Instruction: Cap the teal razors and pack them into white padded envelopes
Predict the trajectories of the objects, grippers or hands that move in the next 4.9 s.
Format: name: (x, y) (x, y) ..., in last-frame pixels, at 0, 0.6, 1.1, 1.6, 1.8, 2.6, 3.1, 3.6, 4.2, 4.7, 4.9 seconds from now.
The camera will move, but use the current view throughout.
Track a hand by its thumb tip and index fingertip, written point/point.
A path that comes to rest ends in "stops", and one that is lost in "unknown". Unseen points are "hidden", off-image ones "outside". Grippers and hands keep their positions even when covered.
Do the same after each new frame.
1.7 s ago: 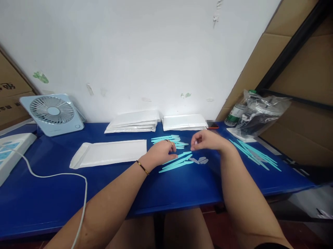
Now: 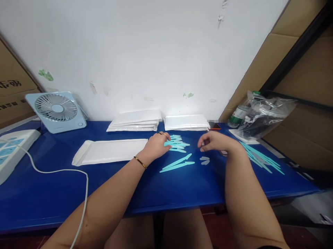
white padded envelope: (111, 151) (111, 151) (111, 151) (111, 151) (111, 151) (111, 151) (111, 151) (111, 151) (111, 151) (109, 152) (122, 154)
bunch of teal razors: (175, 143) (175, 143) (175, 143) (175, 143) (175, 143) (175, 143) (171, 146) (169, 148) (168, 150) (176, 141) (181, 136)
teal razor: (178, 167) (178, 167) (178, 167) (182, 164) (182, 164) (178, 158) hidden hidden hidden hidden hidden
teal razor: (178, 162) (179, 154) (177, 152) hidden hidden hidden hidden hidden hidden hidden hidden
clear razor cap: (206, 163) (206, 163) (206, 163) (197, 161) (194, 160) (184, 157) hidden hidden hidden hidden hidden
clear razor cap: (204, 158) (191, 152) (183, 152) hidden hidden hidden hidden hidden hidden hidden hidden
left hand: (171, 148)/(170, 142) (173, 156)/(174, 156) (172, 154)/(174, 154) (180, 167)/(177, 165) (179, 167)/(176, 165) (175, 161)/(173, 157) (171, 152)/(169, 142) (168, 152)/(169, 146) (169, 148)/(171, 144) (144, 151)/(145, 137) (147, 138)/(146, 134)
right hand: (201, 151)/(199, 148) (194, 152)/(191, 151) (189, 153)/(185, 151) (201, 164)/(200, 161) (199, 164)/(198, 161) (187, 161)/(185, 155) (174, 154)/(170, 138) (177, 154)/(174, 146) (174, 151)/(173, 142) (183, 144)/(183, 145) (184, 141)/(185, 142)

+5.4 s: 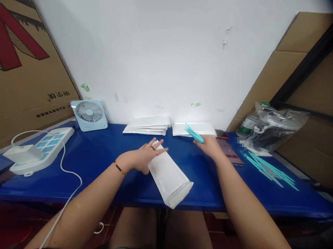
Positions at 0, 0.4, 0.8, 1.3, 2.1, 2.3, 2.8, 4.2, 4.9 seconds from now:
white padded envelope: (168, 176) (162, 155) (157, 152) (151, 150) (153, 143) (152, 142) (153, 141) (168, 139) (175, 174)
bunch of teal razors: (195, 135) (193, 137) (188, 143) (183, 148) (192, 150) (194, 150) (187, 149) (170, 103) hidden
left hand: (148, 170)/(168, 148) (169, 168)/(178, 148) (169, 160)/(173, 140) (165, 160)/(173, 137) (164, 151)/(178, 133) (164, 150)/(178, 134) (165, 150)/(178, 133) (179, 125)/(182, 120) (163, 202)/(167, 201)
right hand: (196, 142)/(195, 141) (194, 143)/(193, 143) (196, 147)/(193, 147) (192, 146)/(192, 146) (199, 165)/(198, 165) (199, 165)/(199, 165) (196, 162)/(196, 164) (188, 117)/(187, 112) (190, 208)/(186, 208)

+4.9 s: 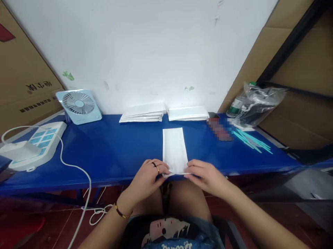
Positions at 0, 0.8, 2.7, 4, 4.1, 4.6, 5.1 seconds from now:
white padded envelope: (175, 151) (174, 150) (188, 108) stops
white padded envelope: (144, 110) (144, 110) (144, 110) (154, 122) (158, 119) (151, 119) (128, 111)
bunch of teal razors: hidden hidden hidden hidden hidden (188, 139) (181, 138)
left hand: (167, 175)/(170, 173) (170, 178)/(169, 169) (154, 162)/(156, 152) (155, 110)/(145, 100) (167, 107)/(156, 97) (154, 108)/(148, 105) (132, 101)/(126, 96)
right hand: (190, 175)/(186, 176) (176, 180)/(176, 170) (202, 104)/(205, 103) (196, 131)/(189, 129) (192, 133)/(186, 129) (193, 133)/(192, 131) (198, 125)/(196, 127)

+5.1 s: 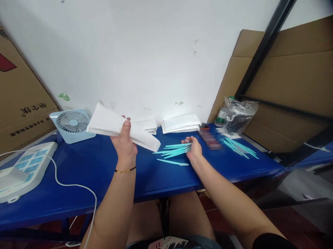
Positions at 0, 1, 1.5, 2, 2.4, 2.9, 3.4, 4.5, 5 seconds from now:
white padded envelope: (124, 129) (118, 156) stops
bunch of teal razors: (176, 150) (169, 154) stops
left hand: (129, 122)/(123, 117) (150, 144)/(150, 138) (160, 140)/(161, 140) (163, 146)/(161, 147) (160, 144)/(161, 141) (165, 146)/(164, 146) (160, 142)/(160, 145) (166, 149)/(163, 148) (162, 144)/(162, 143)
right hand: (191, 136)/(189, 138) (175, 144)/(176, 142) (177, 142)/(177, 141) (176, 147)/(176, 147) (177, 143)/(177, 141) (178, 149)/(179, 147) (179, 140)/(181, 140) (175, 149)/(177, 148) (182, 140)/(183, 140)

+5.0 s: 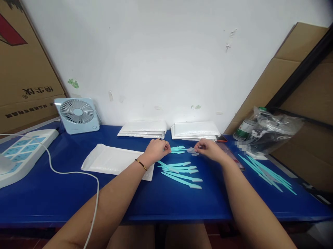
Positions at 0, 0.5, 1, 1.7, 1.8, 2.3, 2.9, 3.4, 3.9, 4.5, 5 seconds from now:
teal razor: hidden hidden hidden (181, 171) (181, 171) (181, 171) (181, 171) (181, 171) (181, 171) (181, 171) (178, 152)
teal razor: hidden hidden hidden (180, 168) (180, 168) (180, 168) (180, 168) (179, 168) (177, 153) hidden hidden
teal razor: hidden hidden hidden (156, 170) (157, 173) (158, 171) (177, 152) hidden hidden hidden hidden
left hand: (171, 152)/(170, 150) (173, 157)/(176, 152) (178, 159)/(175, 160) (155, 169)/(160, 166) (153, 171)/(157, 169) (155, 169)/(157, 168) (173, 154)/(173, 154) (173, 156)/(174, 150) (177, 147)/(177, 155) (169, 151)/(171, 148) (175, 152)/(172, 155)
right hand: (196, 151)/(196, 151) (187, 166)/(187, 162) (190, 157)/(191, 156) (194, 151)/(194, 149) (193, 152)/(193, 150) (177, 159)/(175, 157) (188, 149)/(187, 150) (193, 168)/(193, 164) (192, 156)/(193, 156) (195, 169)/(193, 164) (196, 153)/(197, 154)

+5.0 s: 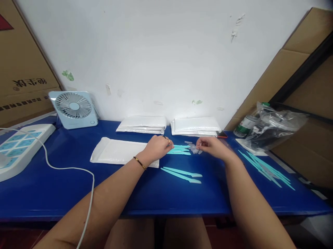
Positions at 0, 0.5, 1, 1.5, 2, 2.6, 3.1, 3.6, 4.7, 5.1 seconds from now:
teal razor: (181, 176) (181, 176) (181, 176) (185, 163) (177, 144) hidden hidden hidden hidden hidden
teal razor: (183, 172) (183, 170) (177, 146) hidden hidden hidden hidden hidden hidden hidden
teal razor: hidden hidden hidden hidden hidden (176, 139) (176, 141) (177, 147) (175, 167) (175, 167)
clear razor cap: hidden hidden hidden hidden hidden (194, 137) (187, 140) (185, 147) (188, 166) (188, 166)
left hand: (174, 147)/(171, 151) (180, 166)/(178, 164) (176, 149)/(174, 147) (180, 163)/(178, 163) (173, 146)/(171, 148) (173, 142)/(172, 142) (173, 142)/(172, 143) (175, 150)/(175, 145) (166, 154)/(167, 152) (168, 147)/(167, 150)
right hand: (195, 149)/(197, 149) (196, 175)/(195, 171) (197, 148)/(197, 148) (196, 158)/(193, 157) (198, 147)/(196, 145) (196, 137)/(194, 138) (191, 139)/(190, 140) (186, 149)/(186, 150) (199, 143)/(196, 143) (191, 149)/(190, 148)

